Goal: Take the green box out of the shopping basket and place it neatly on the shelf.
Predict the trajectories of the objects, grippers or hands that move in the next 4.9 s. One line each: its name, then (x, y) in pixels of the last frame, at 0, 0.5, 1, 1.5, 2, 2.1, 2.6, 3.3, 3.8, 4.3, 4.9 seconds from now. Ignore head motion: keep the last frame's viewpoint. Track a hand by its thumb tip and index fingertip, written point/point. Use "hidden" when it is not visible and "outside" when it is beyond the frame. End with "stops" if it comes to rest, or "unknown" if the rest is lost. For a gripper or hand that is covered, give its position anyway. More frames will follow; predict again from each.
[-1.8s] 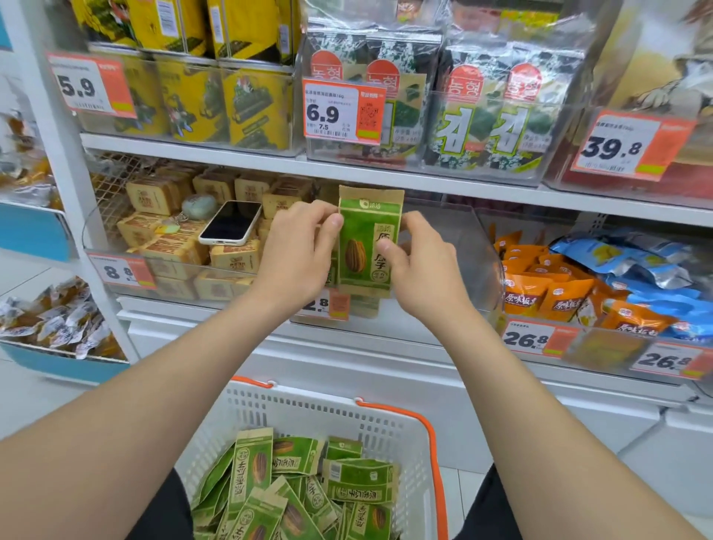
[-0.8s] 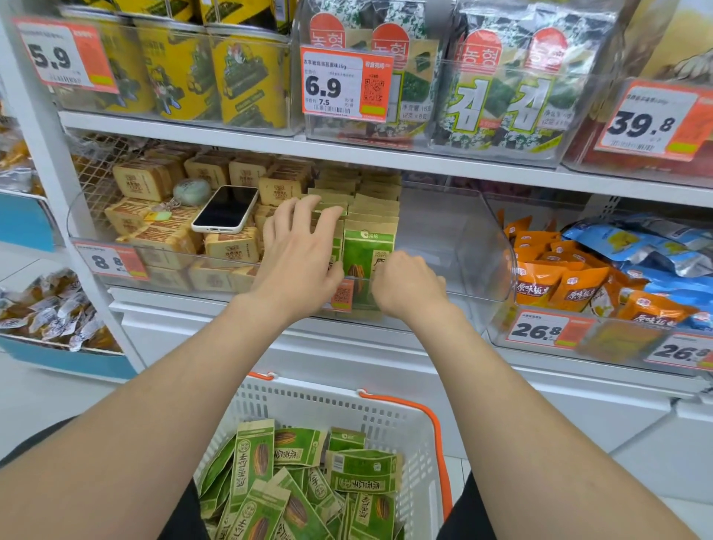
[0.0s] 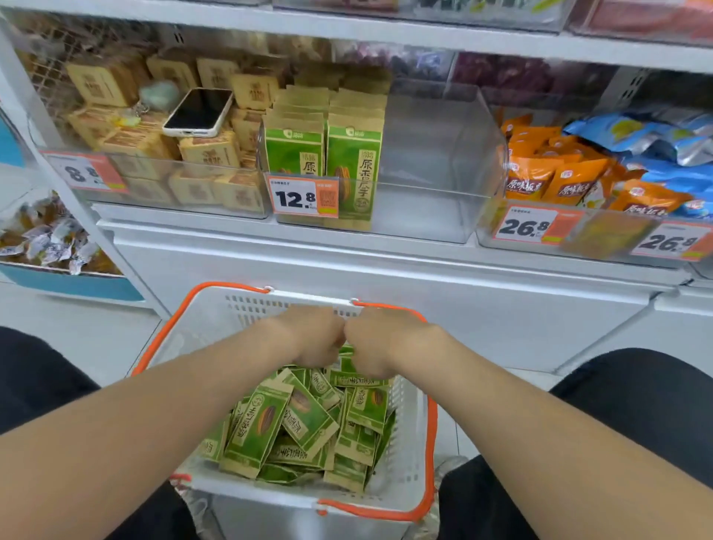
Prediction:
green sunflower seed packet: (305, 414) (315, 426) (330, 381) (348, 252) (348, 118) (347, 113) (351, 118) (346, 163) (349, 160) (347, 170) (347, 170)
left hand: (335, 346)/(325, 351) (296, 421)/(325, 396) (330, 373)/(327, 362) (336, 228)/(324, 222) (327, 113)/(329, 109) (318, 120)/(319, 103) (301, 171)/(301, 102) (321, 163)/(308, 94) (322, 164)/(291, 83) (340, 167)/(254, 64) (318, 159)/(289, 103)
right hand: (361, 346)/(361, 349) (363, 382)/(357, 384) (372, 361)/(368, 364) (362, 226)/(383, 228) (372, 107)/(372, 76) (375, 103)/(370, 71) (374, 119)/(378, 95) (339, 164)/(364, 132) (347, 156)/(396, 93) (372, 93)/(388, 108) (386, 119)/(378, 112)

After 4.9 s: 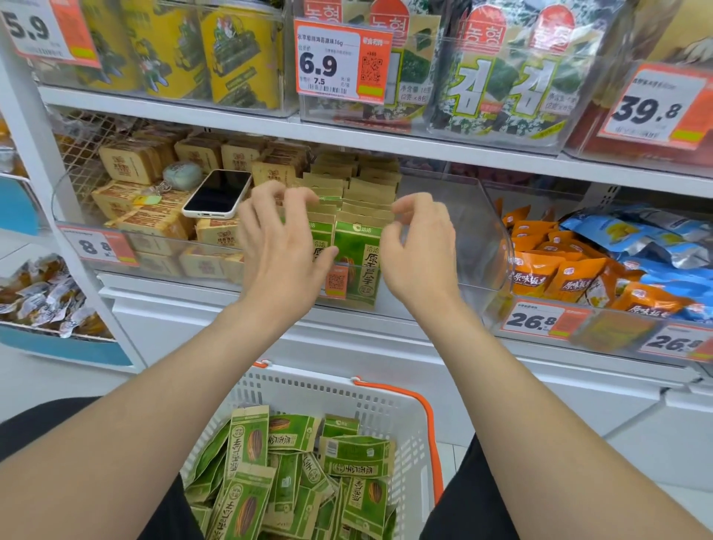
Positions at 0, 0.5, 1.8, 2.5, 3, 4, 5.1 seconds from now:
green sunflower seed packet: (365, 504) (365, 504) (357, 434) (312, 533) (323, 502) (396, 403) (406, 260)
left hand: (332, 251)/(308, 203) (336, 448)/(334, 427) (338, 424)/(336, 428) (334, 494)/(324, 478) outside/(319, 474) (347, 395)/(367, 401) (398, 220)/(394, 254)
right hand: (399, 221)/(391, 213) (364, 423)/(368, 418) (359, 497)/(375, 431) (393, 513)/(379, 513) (375, 514)/(362, 501) (390, 387)/(383, 390) (416, 222)/(431, 235)

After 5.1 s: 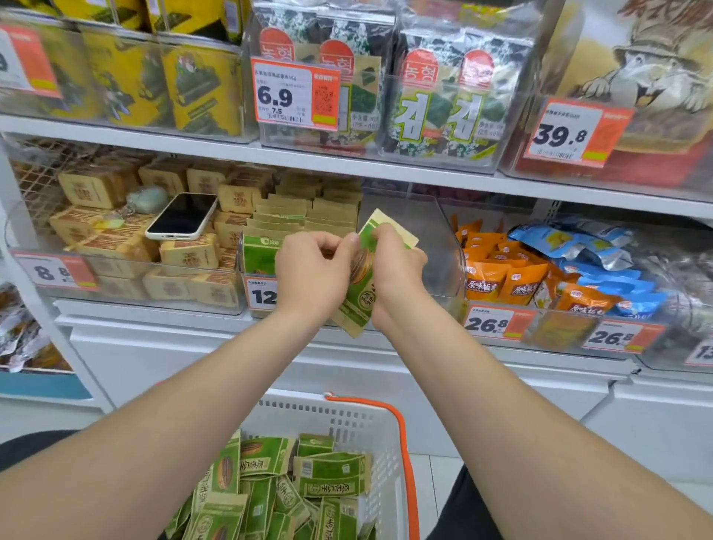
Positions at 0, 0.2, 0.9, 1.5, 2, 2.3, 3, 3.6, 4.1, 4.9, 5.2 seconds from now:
green sunflower seed packet: (368, 273) (375, 275) (400, 232) (379, 206) (380, 206) (379, 204) (375, 213) stops
green sunflower seed packet: (338, 521) (338, 521) (338, 521) (338, 521) (338, 521) (338, 521) (338, 521) (338, 521) outside (334, 502) (334, 459)
left hand: (356, 235)/(354, 267) (358, 241)/(357, 253) (359, 272)/(340, 227) (353, 257)/(329, 219) (355, 258)/(330, 218) (357, 258)/(330, 219) (337, 263)/(337, 239) (319, 446)/(311, 452) outside (326, 460)/(325, 452) (315, 433)/(333, 451)
right hand: (374, 236)/(389, 248) (380, 239)/(393, 248) (392, 224)/(421, 208) (371, 222)/(387, 213) (368, 227)/(380, 218) (362, 229)/(362, 228) (383, 216)/(374, 229) (344, 417)/(351, 420) outside (369, 481)/(360, 493) (353, 425)/(349, 414)

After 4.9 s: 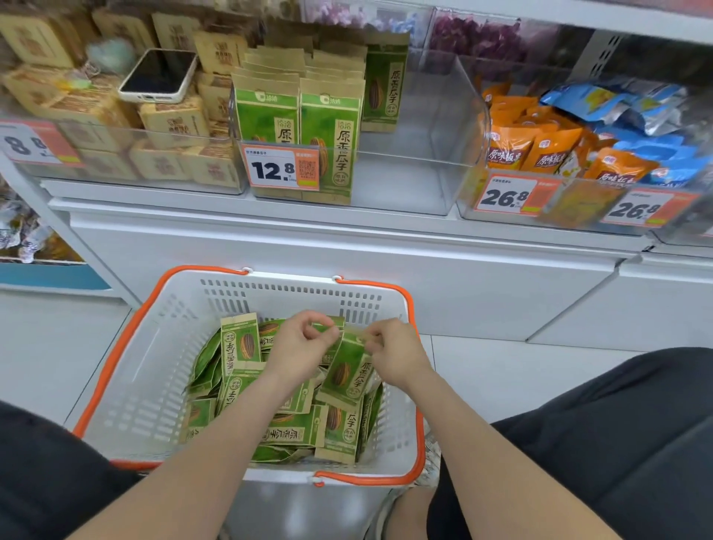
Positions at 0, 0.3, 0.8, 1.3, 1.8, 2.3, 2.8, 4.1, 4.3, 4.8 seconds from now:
green sunflower seed packet: (346, 369) (345, 334) (354, 300) (364, 203) (407, 99) (389, 91) (386, 88) (384, 81) stops
green sunflower seed packet: (237, 387) (237, 387) (237, 387) (237, 387) (237, 387) (237, 387) (237, 387) (237, 387) (237, 387) (239, 404)
left hand: (340, 329)/(338, 323) (329, 304)/(345, 321) (336, 259)/(346, 285) (331, 156)/(351, 181) (345, 141)/(346, 117) (347, 139)/(338, 80) (346, 139)/(339, 79) (308, 277)/(301, 280) (273, 333)/(276, 337) (238, 408)/(256, 403)
right hand: (379, 347)/(371, 356) (364, 298)/(360, 289) (354, 273)/(349, 263) (382, 178)/(379, 159) (415, 66)/(435, 75) (391, 88)/(414, 79) (392, 85)/(409, 76) (341, 170)/(344, 164) (316, 264)/(314, 263) (311, 342)/(309, 349)

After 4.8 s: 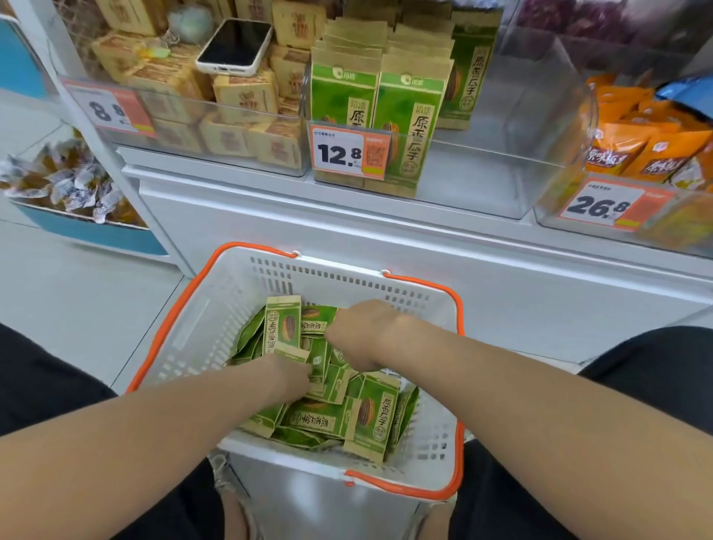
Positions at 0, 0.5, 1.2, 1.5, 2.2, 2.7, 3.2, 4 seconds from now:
green sunflower seed packet: (275, 384) (272, 374) (373, 305) (371, 256) (456, 131) (483, 74) (465, 82) (468, 72)
left hand: (275, 389)/(291, 386) (276, 376)/(286, 367) (367, 264)/(368, 283) (356, 202)/(380, 221) (404, 99)/(412, 118) (430, 152)/(424, 135) (433, 155)/(421, 137) (392, 185)/(398, 174)
right hand: (356, 338)/(353, 344) (358, 341)/(356, 344) (393, 288)/(408, 284) (386, 199)/(390, 215) (490, 76)/(472, 117) (504, 60)/(528, 44) (482, 70)/(491, 68) (490, 107)/(470, 93)

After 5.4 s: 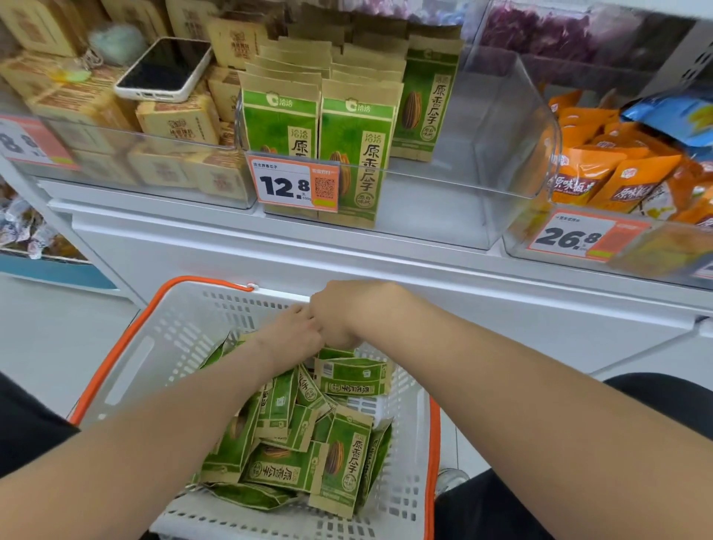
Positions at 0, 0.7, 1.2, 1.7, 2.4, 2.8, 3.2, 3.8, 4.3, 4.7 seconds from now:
green sunflower seed packet: (254, 373) (357, 305) (343, 203) (463, 103) (433, 118) (425, 117) (418, 114) stops
left hand: (300, 343)/(308, 337) (339, 229)/(342, 234) (297, 143)/(310, 204) (371, 168)/(377, 118) (401, 182)/(385, 135) (401, 183)/(384, 138) (370, 177)/(381, 124) (333, 428)/(330, 422) (319, 497)/(365, 492) (329, 469)/(363, 464)
right hand: (337, 321)/(342, 326) (338, 293)/(348, 300) (348, 174)/(371, 155) (492, 68)/(522, 53) (436, 116)/(491, 67) (434, 129)/(477, 97) (442, 123)/(447, 105) (386, 384)/(377, 384) (386, 448)/(377, 445) (387, 435)/(373, 427)

